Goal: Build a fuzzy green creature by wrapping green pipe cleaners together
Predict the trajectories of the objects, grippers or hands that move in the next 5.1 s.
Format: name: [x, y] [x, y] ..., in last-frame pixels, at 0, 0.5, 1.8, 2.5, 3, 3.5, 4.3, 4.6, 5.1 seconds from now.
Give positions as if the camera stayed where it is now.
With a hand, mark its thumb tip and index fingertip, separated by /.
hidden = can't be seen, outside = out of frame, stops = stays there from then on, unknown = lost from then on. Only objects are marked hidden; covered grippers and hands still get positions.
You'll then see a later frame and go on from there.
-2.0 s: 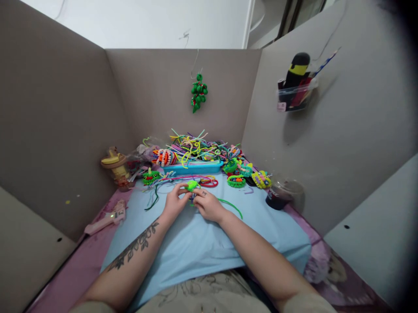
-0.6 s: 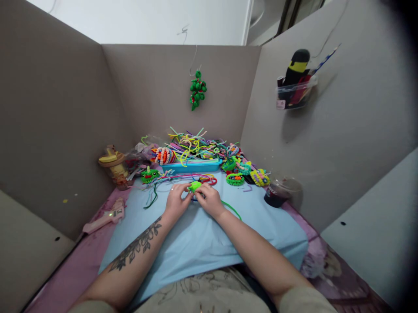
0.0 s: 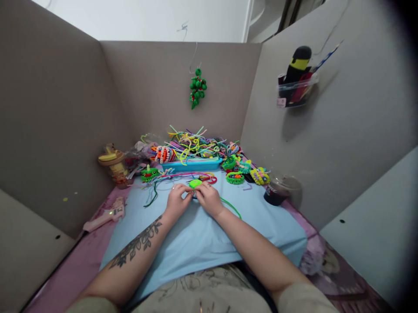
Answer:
left hand: [193, 193]/[194, 192] [192, 191]/[192, 192] [191, 192]/[192, 192] [191, 191]/[191, 190] [192, 191]/[189, 183] [193, 192]/[190, 180] [194, 194]/[191, 181] [195, 193]/[194, 186] [193, 192]/[192, 190]

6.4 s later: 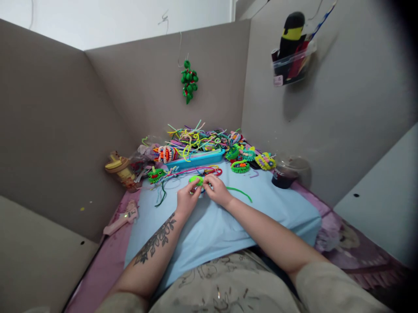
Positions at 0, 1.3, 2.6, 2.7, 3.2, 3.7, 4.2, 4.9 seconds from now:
green pipe cleaner creature: [197, 182] [200, 179] [198, 184] [195, 182] [176, 174] [194, 182] [198, 183] [208, 172]
left hand: [200, 187]/[200, 181] [199, 185]/[196, 177] [196, 192]/[196, 193] [193, 189]/[193, 191] [177, 180]/[175, 183] [193, 189]/[190, 190] [196, 190]/[194, 191] [197, 191]/[194, 201]
right hand: [205, 184]/[204, 186] [205, 181]/[205, 184] [203, 188]/[199, 187] [204, 186]/[200, 182] [213, 181]/[212, 183] [211, 178]/[209, 179] [201, 188]/[201, 186] [211, 175]/[213, 174]

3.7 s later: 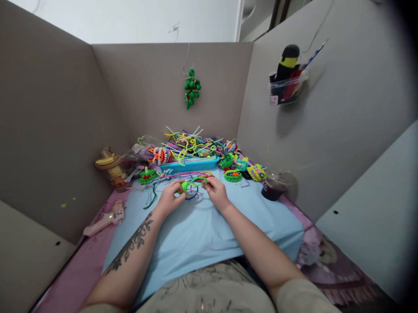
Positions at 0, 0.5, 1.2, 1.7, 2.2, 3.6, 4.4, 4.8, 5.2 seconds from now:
green pipe cleaner creature: [187, 187] [191, 188] [202, 178] [211, 172] [190, 194] [185, 193] [186, 192] stops
left hand: [185, 193]/[183, 195] [188, 195]/[186, 196] [189, 196]/[185, 206] [177, 210]/[181, 209] [193, 199]/[194, 182] [188, 195]/[190, 188] [188, 194]/[189, 186] [189, 194]/[190, 188] [187, 195]/[192, 191]
right hand: [204, 184]/[202, 185] [193, 193]/[194, 191] [205, 181]/[206, 181] [215, 175]/[217, 175] [196, 194]/[195, 193] [193, 195]/[187, 194] [192, 194]/[191, 188] [194, 194]/[188, 192] [194, 195]/[190, 195]

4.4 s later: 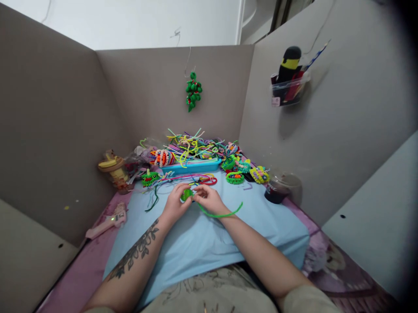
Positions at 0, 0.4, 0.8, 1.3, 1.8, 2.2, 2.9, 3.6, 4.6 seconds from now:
left hand: [189, 196]/[191, 188] [191, 197]/[192, 190] [189, 198]/[194, 193] [192, 201]/[191, 187] [192, 204]/[194, 190] [195, 203]/[194, 188] [194, 203]/[199, 191] [195, 201]/[197, 189] [194, 202]/[193, 189]
right hand: [194, 197]/[193, 191] [195, 196]/[190, 194] [196, 197]/[192, 197] [196, 194]/[195, 194] [198, 194]/[200, 192] [197, 195]/[201, 193] [200, 190]/[201, 192] [198, 194]/[198, 193] [197, 192]/[197, 193]

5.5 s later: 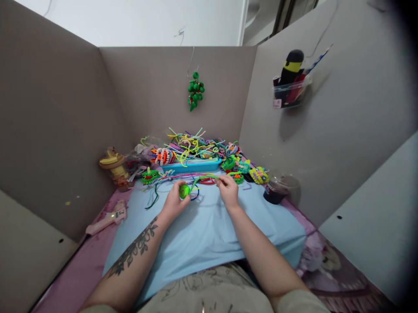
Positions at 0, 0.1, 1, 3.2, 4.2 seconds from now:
right hand: [217, 180]/[215, 178] [213, 181]/[210, 181] [199, 197]/[197, 195] [199, 204]/[197, 202] [198, 195]/[193, 193]

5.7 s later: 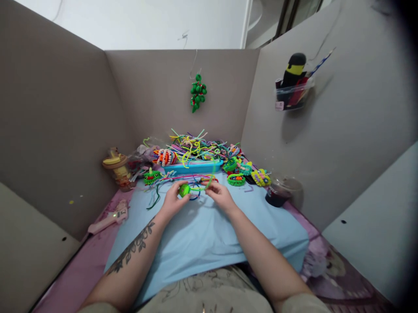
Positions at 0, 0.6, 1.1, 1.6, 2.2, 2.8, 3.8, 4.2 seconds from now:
green pipe cleaner creature: [185, 190] [193, 198] [191, 193] [193, 196] [193, 195] [198, 200] [194, 194] [193, 192]
left hand: [189, 195]/[189, 184] [192, 203]/[197, 191] [195, 200]/[192, 185] [195, 202]/[197, 188] [194, 201]/[195, 189] [193, 206]/[201, 196] [190, 198]/[194, 188] [192, 199]/[193, 188]
right hand: [204, 191]/[202, 183] [197, 198]/[198, 200] [197, 196]/[197, 197] [199, 195]/[198, 193] [199, 194]/[199, 194] [214, 186]/[207, 183] [200, 203]/[193, 189] [196, 200]/[198, 185]

